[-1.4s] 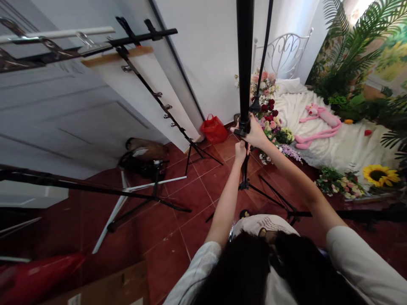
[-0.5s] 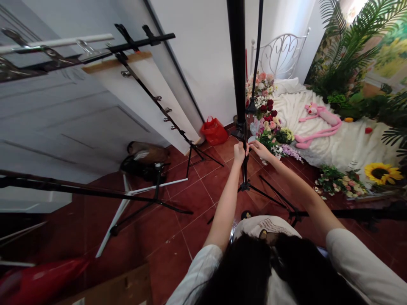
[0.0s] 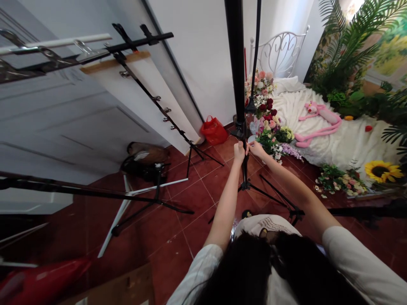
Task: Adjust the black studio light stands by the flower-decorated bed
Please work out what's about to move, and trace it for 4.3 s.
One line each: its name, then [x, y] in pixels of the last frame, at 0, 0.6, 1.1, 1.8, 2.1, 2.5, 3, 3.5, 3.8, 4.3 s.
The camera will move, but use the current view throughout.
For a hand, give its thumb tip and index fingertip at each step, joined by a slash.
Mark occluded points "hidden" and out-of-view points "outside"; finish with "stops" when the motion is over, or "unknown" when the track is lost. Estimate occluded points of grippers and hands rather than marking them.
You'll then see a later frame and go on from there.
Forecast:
black light stand with dome reflector: [241, 114] [241, 114] [240, 114] [241, 116] [241, 117] [238, 114] [237, 126] stops
black light stand with red-striped strobe head: [369, 213] [369, 213] [369, 213] [369, 213] [369, 213] [369, 213] [369, 213] outside outside outside
left hand: [238, 141]/[246, 153] [237, 141]/[246, 152] [238, 141]/[247, 152] [238, 142]/[247, 151] [239, 142]/[248, 149] [244, 158]/[240, 152] [312, 174]/[311, 177] [399, 213]/[385, 219] [401, 215]/[382, 218] [394, 212]/[376, 217]
right hand: [246, 145]/[249, 146] [252, 146]/[246, 154] [251, 143]/[247, 153] [255, 154]/[256, 159] [275, 162]/[274, 166] [327, 174]/[327, 176] [348, 204]/[345, 206] [365, 241]/[364, 243] [362, 241]/[360, 242] [367, 221]/[365, 223]

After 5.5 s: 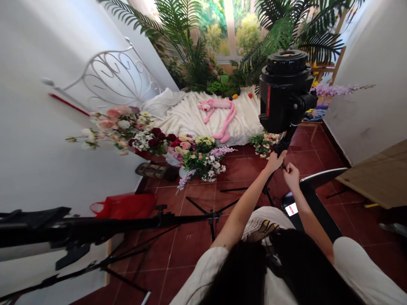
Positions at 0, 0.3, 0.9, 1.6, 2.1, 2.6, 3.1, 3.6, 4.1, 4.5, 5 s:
black light stand with red-striped strobe head: [289, 134] [289, 135] [288, 136] [298, 112] [298, 113] [296, 115] [298, 115] [299, 115] [298, 116] stops
left hand: [288, 148]/[284, 157] [286, 149]/[285, 157] [289, 150]/[286, 145] [282, 149]/[284, 154] stops
right hand: [283, 170]/[289, 174] [290, 160]/[294, 164] [271, 149]/[278, 144] [271, 140]/[281, 131] [283, 152]/[290, 147] [278, 169]/[286, 170] [283, 160]/[286, 174] [282, 164]/[288, 169] [278, 166]/[287, 174] stops

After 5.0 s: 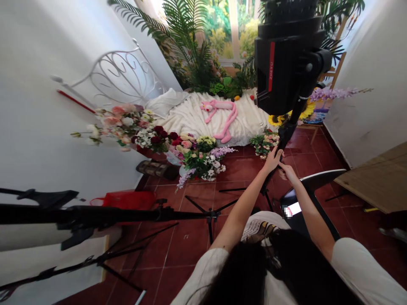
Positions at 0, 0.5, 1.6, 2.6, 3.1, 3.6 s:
black light stand with dome reflector: [86, 215] [86, 215] [48, 210] [74, 199] stops
black light stand with red-striped strobe head: [294, 117] [292, 119] [274, 160] stops
left hand: [282, 149]/[284, 154] [279, 156]/[278, 153] [141, 216]/[151, 204] [145, 211]/[156, 203] stops
right hand: [278, 162]/[285, 173] [278, 161]/[282, 173] [237, 185]/[247, 189] [166, 205]/[152, 203] [169, 197]/[160, 196] [166, 198]/[163, 198]

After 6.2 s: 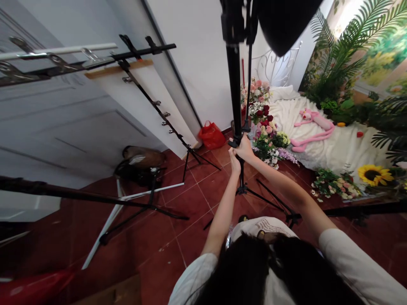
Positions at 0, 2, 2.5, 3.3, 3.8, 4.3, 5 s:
right hand: [228, 140]/[232, 135] [246, 158]/[243, 150] [243, 154]/[240, 149] [244, 147]/[245, 148] [241, 147]/[244, 149] [243, 146]/[242, 152] [249, 147]/[241, 150]

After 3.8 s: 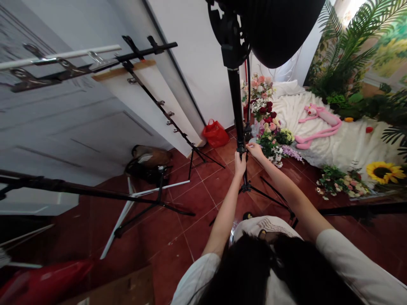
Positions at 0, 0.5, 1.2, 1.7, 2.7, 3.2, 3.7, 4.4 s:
black light stand with dome reflector: [237, 110] [237, 109] [236, 108] [235, 108] [237, 109] [246, 135] stops
black light stand with red-striped strobe head: [366, 209] [366, 209] [366, 209] [366, 209] [366, 209] [366, 209] outside outside
left hand: [243, 152]/[244, 150] [244, 152]/[244, 150] [243, 153]/[243, 150] [242, 152]/[243, 152] [243, 155]/[240, 151] [281, 169]/[279, 167] [384, 195]/[383, 209] [379, 205]/[371, 214]
right hand: [244, 145]/[246, 147] [246, 144]/[245, 150] [252, 145]/[244, 148] [249, 141]/[243, 149] [269, 160]/[264, 160] [334, 206]/[332, 203] [359, 229]/[364, 230] [367, 216]/[359, 228]

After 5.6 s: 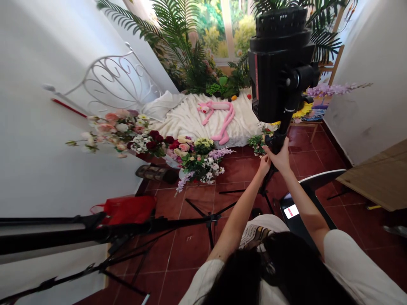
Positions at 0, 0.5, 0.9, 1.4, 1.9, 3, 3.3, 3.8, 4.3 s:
black light stand with red-striped strobe head: [286, 120] [280, 134] [279, 135] stops
left hand: [272, 152]/[274, 158] [263, 146]/[271, 147] unknown
right hand: [265, 148]/[277, 137] [262, 152]/[271, 142] [265, 153]/[274, 140] [265, 153]/[273, 141] [276, 166]/[280, 160] [279, 167]/[281, 166] [275, 172]/[280, 168] stops

